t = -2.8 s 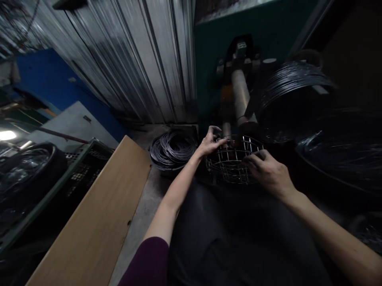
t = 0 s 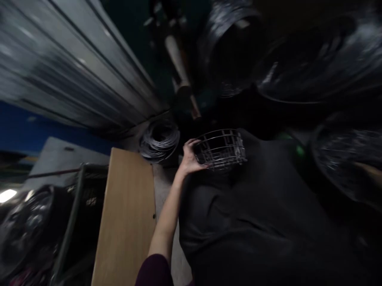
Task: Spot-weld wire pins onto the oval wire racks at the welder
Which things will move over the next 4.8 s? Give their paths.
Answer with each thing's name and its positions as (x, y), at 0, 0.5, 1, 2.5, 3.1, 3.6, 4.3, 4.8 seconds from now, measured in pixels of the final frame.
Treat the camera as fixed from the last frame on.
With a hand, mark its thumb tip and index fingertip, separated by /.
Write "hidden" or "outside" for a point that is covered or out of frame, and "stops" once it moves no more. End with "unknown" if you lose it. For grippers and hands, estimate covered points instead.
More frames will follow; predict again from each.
oval wire rack: (219, 149) (212, 151) (209, 150) (197, 132) (197, 134) (195, 131) (193, 124) (193, 126)
short wire pin: hidden hidden (269, 170) (194, 132) (194, 126) hidden hidden hidden
left hand: (210, 166)/(197, 142) (207, 166)/(193, 144) (206, 166)/(195, 145) (197, 149)/(186, 127) (194, 145)/(184, 125) (190, 137)/(182, 118) (186, 136)/(170, 113) (185, 143)/(165, 127)

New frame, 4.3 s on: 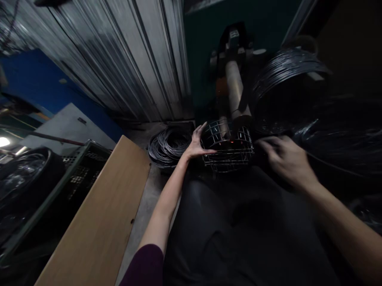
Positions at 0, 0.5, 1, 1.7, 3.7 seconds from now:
oval wire rack: (227, 147) (224, 148) (227, 172) (229, 168) (231, 158)
short wire pin: hidden hidden (238, 178) hidden (232, 153)
left hand: (215, 156)/(206, 127) (211, 162)/(193, 138) (221, 186)/(229, 161) (216, 182)/(222, 157) (219, 169)/(222, 143)
right hand: (263, 142)/(256, 147) (293, 223)/(289, 227) (241, 180)/(242, 179) unknown

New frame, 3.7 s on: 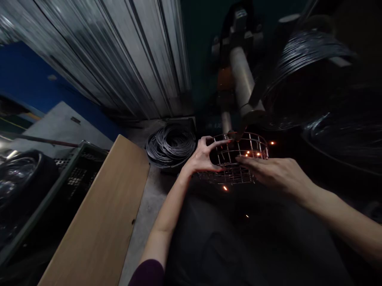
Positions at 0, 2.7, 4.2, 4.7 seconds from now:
oval wire rack: (237, 157) (246, 168) (240, 156) (238, 159)
left hand: (223, 170)/(227, 141) (227, 186)/(222, 154) (222, 173)/(222, 144) (221, 168)/(221, 141)

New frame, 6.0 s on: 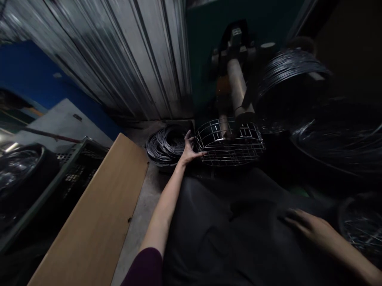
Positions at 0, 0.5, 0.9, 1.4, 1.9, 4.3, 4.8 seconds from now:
oval wire rack: (230, 143) (224, 160) (235, 163) (236, 162) (235, 155) (227, 141) (224, 147)
short wire pin: hidden (236, 172) (236, 159) (233, 161) (233, 151) hidden hidden
left hand: (207, 153)/(189, 131) (209, 172)/(207, 148) (221, 175)/(223, 154) (222, 178)/(221, 151) (221, 167)/(221, 141) (213, 155)/(197, 131) (211, 156)/(193, 133)

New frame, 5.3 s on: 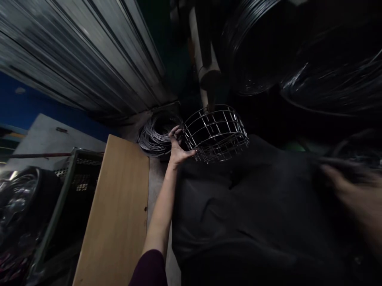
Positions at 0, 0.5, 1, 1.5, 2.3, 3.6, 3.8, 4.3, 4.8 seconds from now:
oval wire rack: (215, 133) (225, 141) (218, 136) (212, 131) (209, 129) (203, 132) (211, 138) (217, 135) (211, 139)
short wire pin: hidden (229, 139) (217, 137) (211, 127) hidden hidden hidden hidden hidden
short wire pin: hidden hidden hidden hidden hidden (247, 144) (214, 149) (220, 138) (216, 138)
left hand: (200, 150)/(178, 126) (217, 158)/(218, 132) (212, 152)/(210, 126) (209, 145)/(206, 118) (205, 133)/(201, 110) (197, 143)/(179, 119) (205, 153)/(198, 129) (216, 149)/(213, 126) (212, 152)/(208, 127)
right hand: (308, 167)/(304, 164) (228, 148)/(228, 145) (223, 142)/(218, 138) (220, 133)/(215, 130) (217, 122)/(225, 120) (254, 154)/(248, 145) (212, 146)/(217, 150) (226, 143)/(220, 139) (226, 142)/(215, 142)

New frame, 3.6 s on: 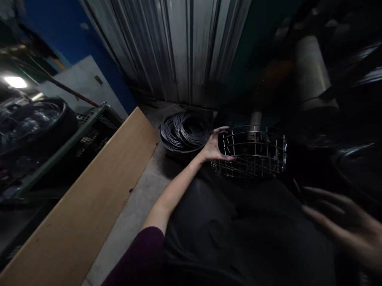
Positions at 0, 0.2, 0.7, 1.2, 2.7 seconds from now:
oval wire rack: (249, 152) (257, 163) (262, 163) (254, 163) (254, 143)
short wire pin: (298, 188) (259, 175) (265, 167) (262, 165) hidden
left hand: (236, 159)/(228, 127) (240, 173)/(246, 146) (253, 175)/(262, 151) (248, 176)/(258, 150) (253, 146)/(259, 121)
right hand: (304, 203)/(298, 190) (261, 172)/(259, 178) (272, 175)/(263, 167) (273, 175)/(258, 168) (277, 141)/(279, 141)

